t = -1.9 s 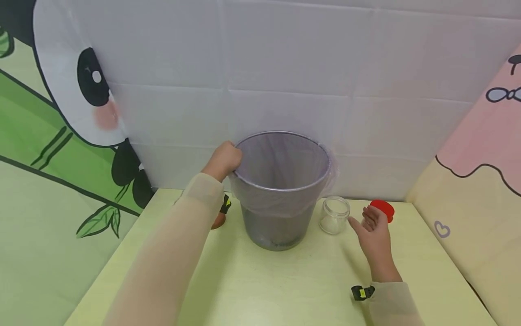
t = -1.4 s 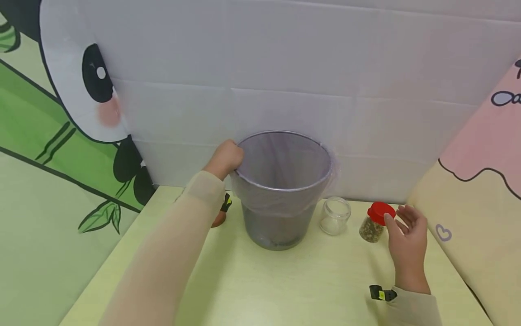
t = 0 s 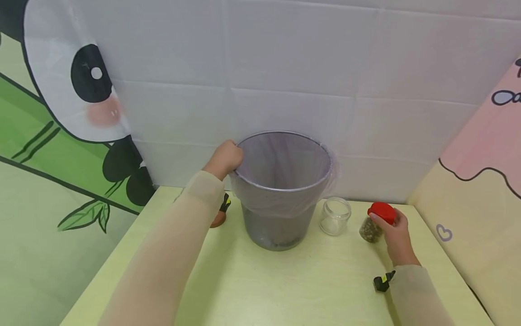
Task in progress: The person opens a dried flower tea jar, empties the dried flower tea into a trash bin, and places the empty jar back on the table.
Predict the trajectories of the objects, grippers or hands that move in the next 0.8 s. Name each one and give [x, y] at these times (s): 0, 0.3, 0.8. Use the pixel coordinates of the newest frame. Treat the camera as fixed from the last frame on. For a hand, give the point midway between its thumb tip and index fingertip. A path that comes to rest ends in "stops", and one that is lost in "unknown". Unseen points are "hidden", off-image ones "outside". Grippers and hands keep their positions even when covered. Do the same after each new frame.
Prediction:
right hand: [377, 210] [370, 210] [354, 216]

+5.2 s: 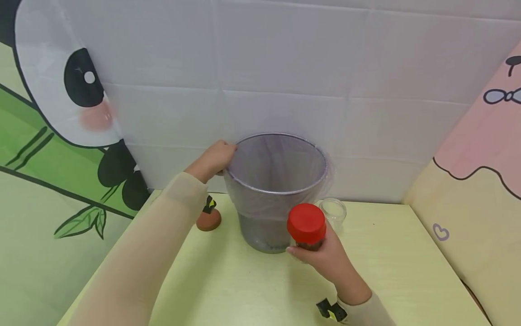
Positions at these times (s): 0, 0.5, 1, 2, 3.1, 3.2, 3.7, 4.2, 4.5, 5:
clear plastic jar of dried flower tea: [306, 238] [310, 236] [311, 241] [288, 265] [282, 279] [282, 279] [277, 266] [282, 274] [282, 282] [278, 273]
red screw lid: [307, 223] [311, 221] [306, 227] [272, 260] [268, 276] [268, 276] [263, 260] [267, 268] [268, 278] [263, 267]
left hand: [226, 147] [225, 141] [242, 187] [263, 249] [272, 269] [271, 268] [264, 250] [272, 261] [275, 274] [270, 260]
right hand: [287, 231] [291, 228] [289, 235] [263, 267] [258, 281] [258, 280] [256, 265] [258, 278] [260, 290] [253, 274]

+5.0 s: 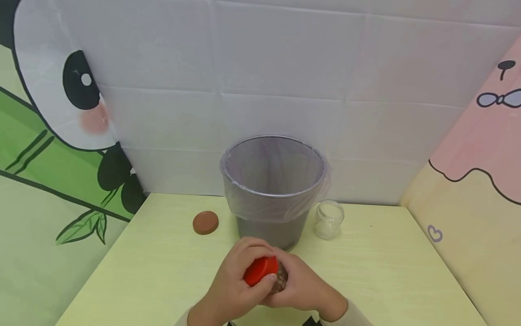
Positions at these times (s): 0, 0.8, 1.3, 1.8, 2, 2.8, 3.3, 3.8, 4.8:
clear plastic jar of dried flower tea: [275, 276] [276, 270] [278, 263] [277, 262] [278, 262] [280, 259] [282, 256] [284, 255] [289, 251]
red screw lid: [260, 271] [251, 257] [244, 253] [237, 250] [230, 243] [198, 228] [181, 209] [175, 200] [172, 221]
left hand: [267, 263] [257, 250] [250, 247] [243, 244] [236, 239] [202, 225] [184, 207] [177, 199] [172, 220]
right hand: [250, 278] [254, 271] [259, 266] [259, 266] [260, 266] [262, 264] [264, 262] [265, 261] [269, 256]

